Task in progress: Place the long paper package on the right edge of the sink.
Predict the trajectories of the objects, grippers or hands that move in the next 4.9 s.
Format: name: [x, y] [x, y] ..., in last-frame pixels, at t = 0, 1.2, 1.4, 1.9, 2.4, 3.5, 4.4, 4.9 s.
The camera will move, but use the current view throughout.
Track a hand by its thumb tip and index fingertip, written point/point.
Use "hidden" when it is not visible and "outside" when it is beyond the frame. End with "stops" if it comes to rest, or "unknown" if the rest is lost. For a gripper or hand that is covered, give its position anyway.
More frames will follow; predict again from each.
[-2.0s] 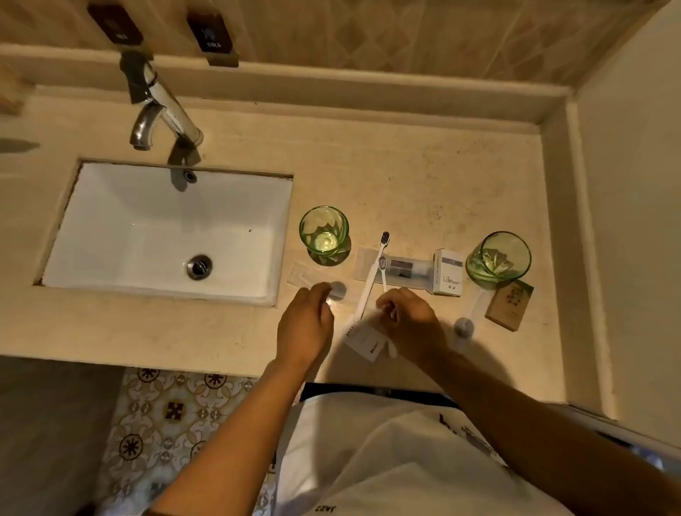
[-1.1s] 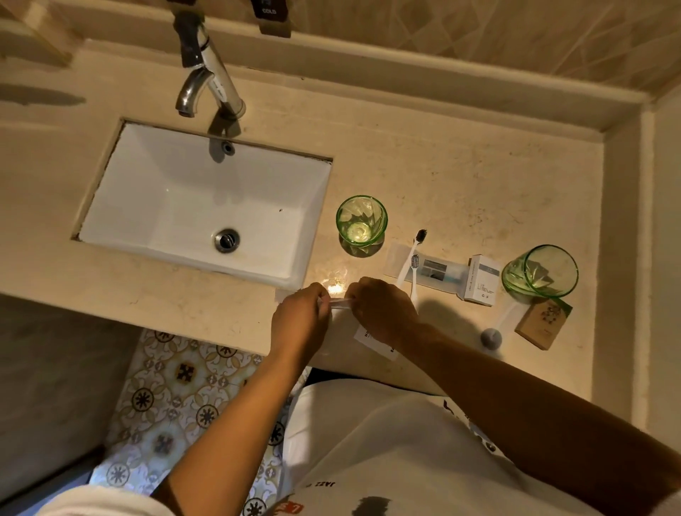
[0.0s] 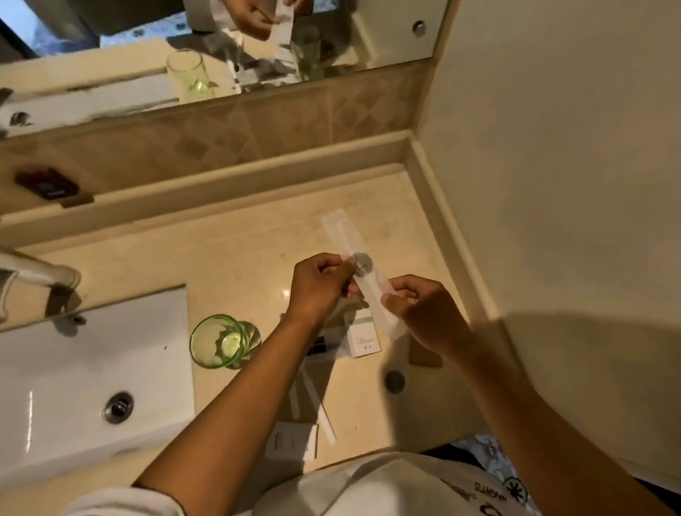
long white paper package: [365, 273] [396, 212] [397, 212] [407, 207] stops
long white paper package: [395, 370] hidden hidden hidden hidden [389, 391] [363, 344] [379, 242]
left hand: [350, 263]/[350, 271] [386, 209]/[387, 199] [387, 216]/[387, 200] [397, 214]/[398, 195] [397, 211]/[395, 191] [386, 409]/[386, 403] [351, 329]/[349, 338] [370, 229]/[358, 219]
right hand: [384, 295]/[383, 288] [394, 238]/[397, 228] [388, 249]/[397, 230] [389, 246]/[409, 224] [392, 235]/[410, 214] [388, 386]/[393, 397] [364, 356]/[370, 328] [392, 252]/[391, 241]

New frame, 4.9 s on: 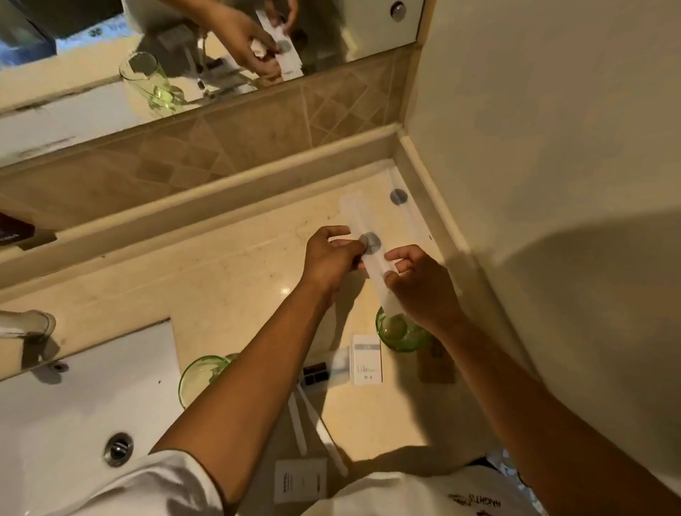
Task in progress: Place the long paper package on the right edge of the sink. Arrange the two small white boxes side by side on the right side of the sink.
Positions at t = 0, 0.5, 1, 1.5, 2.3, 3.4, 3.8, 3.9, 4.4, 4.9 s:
long white paper package: [376, 255] [373, 229] [376, 227] [377, 228] [376, 205] stops
small white box with grey stripe: [366, 360] [366, 360] [366, 360] [366, 360] [366, 360] [343, 392] [320, 388] [311, 378] [312, 250] [325, 202]
left hand: [364, 243]/[350, 231] [362, 208]/[365, 199] [366, 202]/[367, 195] [369, 203]/[366, 197] [318, 320]/[328, 322] [328, 410]/[326, 391] [303, 418]/[295, 392] [296, 415]/[286, 385] [295, 284]/[296, 259] [317, 222]/[314, 208]
right hand: [390, 268]/[388, 254] [377, 229]/[379, 219] [379, 226]/[382, 217] [382, 225]/[385, 216] [440, 281]/[432, 276] [351, 407]/[354, 384] [335, 407]/[337, 388] [332, 394]/[332, 379] [330, 259]/[330, 247] [344, 212]/[338, 205]

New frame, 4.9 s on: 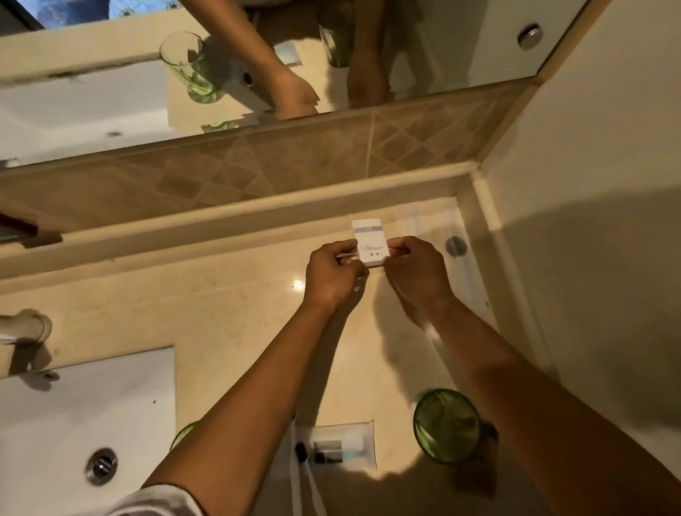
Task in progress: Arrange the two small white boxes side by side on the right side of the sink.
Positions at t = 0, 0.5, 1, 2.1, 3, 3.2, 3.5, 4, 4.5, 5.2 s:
small white box with grey stripe: [370, 241] [369, 228] stops
small white HOTEL box: outside outside outside outside [301, 474] [309, 410] [326, 306] [340, 270] [343, 264] [339, 232]
left hand: [359, 269]/[356, 248] [361, 258]/[356, 238] [334, 347]/[347, 346] outside outside/[278, 480] [309, 454]/[289, 406] [321, 335]/[313, 304] [338, 298]/[333, 278] [345, 294]/[344, 275] [345, 278]/[345, 236]
right hand: [391, 260]/[385, 248] [378, 246]/[385, 231] [384, 311]/[373, 302] outside [321, 499]/[328, 475] [317, 439]/[332, 409] [344, 323]/[343, 304] [354, 282]/[349, 273] [374, 258]/[368, 234] [371, 257]/[368, 234]

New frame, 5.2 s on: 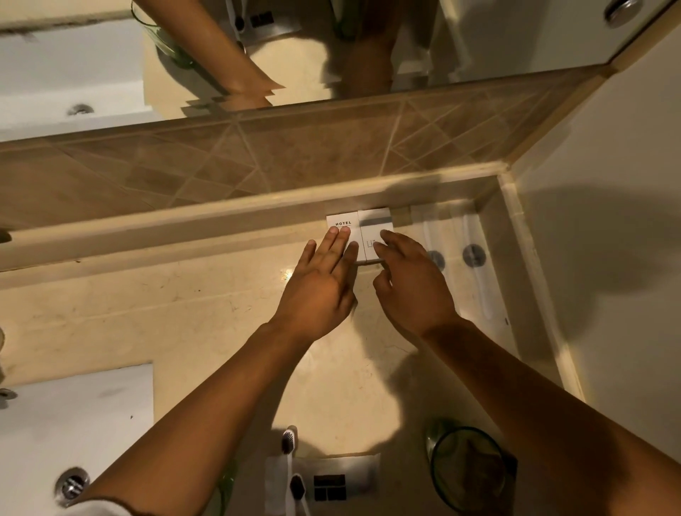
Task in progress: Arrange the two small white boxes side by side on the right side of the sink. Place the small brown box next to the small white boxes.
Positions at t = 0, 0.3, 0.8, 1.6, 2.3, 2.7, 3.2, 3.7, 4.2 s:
small brown box: outside outside outside outside outside [498, 506] outside [336, 515] [362, 296]
left hand: [350, 288]/[351, 241] [345, 276]/[323, 217] [341, 266]/[327, 250] [340, 391]/[341, 371] outside outside outside outside/[288, 504] [332, 325]/[331, 288]
right hand: [381, 267]/[377, 240] [382, 251]/[389, 220] [386, 244]/[392, 222] [432, 344]/[425, 322] outside outside/[504, 505] outside [363, 512]/[386, 469] [389, 307]/[396, 282]

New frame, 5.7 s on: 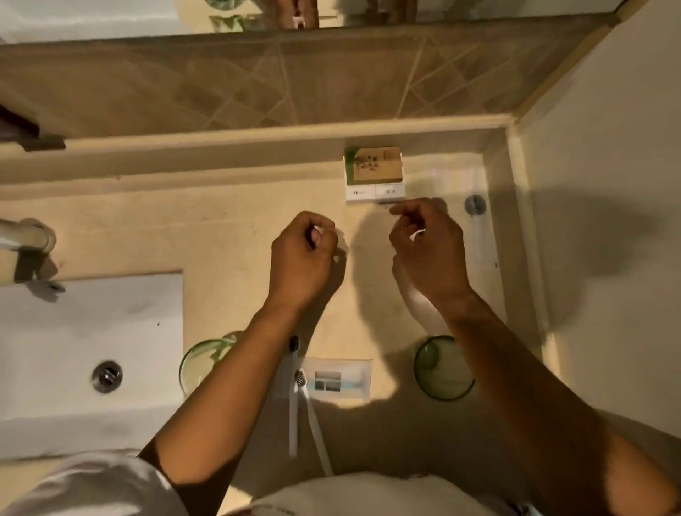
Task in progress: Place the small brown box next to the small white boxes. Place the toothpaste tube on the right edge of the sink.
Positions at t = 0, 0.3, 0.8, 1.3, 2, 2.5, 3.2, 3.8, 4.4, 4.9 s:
toothpaste tube in translucent wrapper: [330, 380] [330, 380] [323, 378] [344, 381] [341, 362] [326, 250] [321, 195] [315, 195] stops
left hand: [322, 239]/[334, 238] [301, 369]/[311, 380] [275, 456]/[277, 428] [263, 467]/[256, 433] [140, 295]/[147, 282] [227, 252]/[221, 220] [229, 244]/[228, 214] [227, 245]/[224, 212] [226, 245]/[225, 216] [182, 292]/[202, 284]
right hand: [393, 231]/[389, 216] [324, 365]/[315, 357] [334, 399]/[331, 364] [334, 403]/[352, 380] [335, 372]/[349, 365] [318, 248]/[327, 255] [308, 188]/[324, 184] [304, 202]/[324, 194] [312, 221]/[325, 211] [297, 369]/[295, 338]

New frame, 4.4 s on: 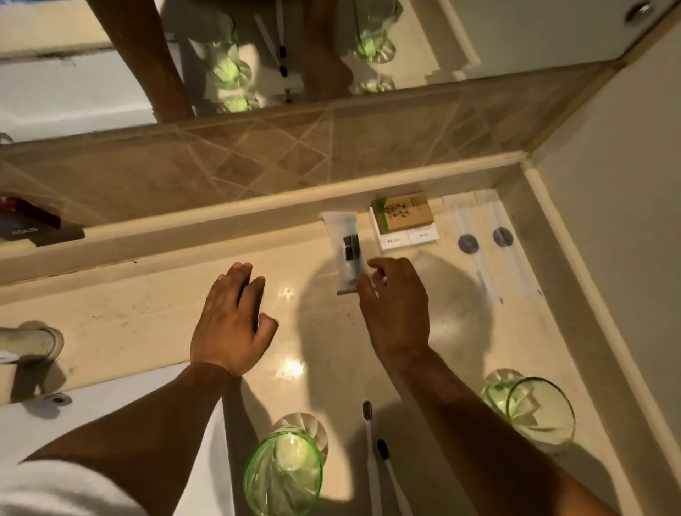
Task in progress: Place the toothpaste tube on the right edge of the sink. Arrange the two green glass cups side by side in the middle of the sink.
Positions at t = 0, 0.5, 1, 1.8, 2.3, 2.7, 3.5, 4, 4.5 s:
green glass cup: [285, 468] [285, 468] [285, 464] [289, 282] [285, 236] stops
green glass cup: [531, 410] [531, 410] [531, 410] [531, 410] [531, 410] [531, 410] [531, 410] [533, 414] [406, 401]
left hand: [263, 316]/[255, 285] [228, 379]/[247, 365] [256, 509]/[256, 482] [262, 311]/[265, 292] [225, 266]/[262, 251] [235, 296]/[273, 284] [459, 398]/[478, 401] [487, 402]/[514, 402] [351, 418]/[380, 401]
right hand: [360, 277]/[370, 264] [374, 448]/[364, 410] [322, 514]/[318, 443] [305, 313]/[307, 283] [304, 274]/[306, 240] [314, 298]/[319, 273] [563, 479]/[566, 439] [574, 478]/[553, 408] [428, 444]/[420, 411]

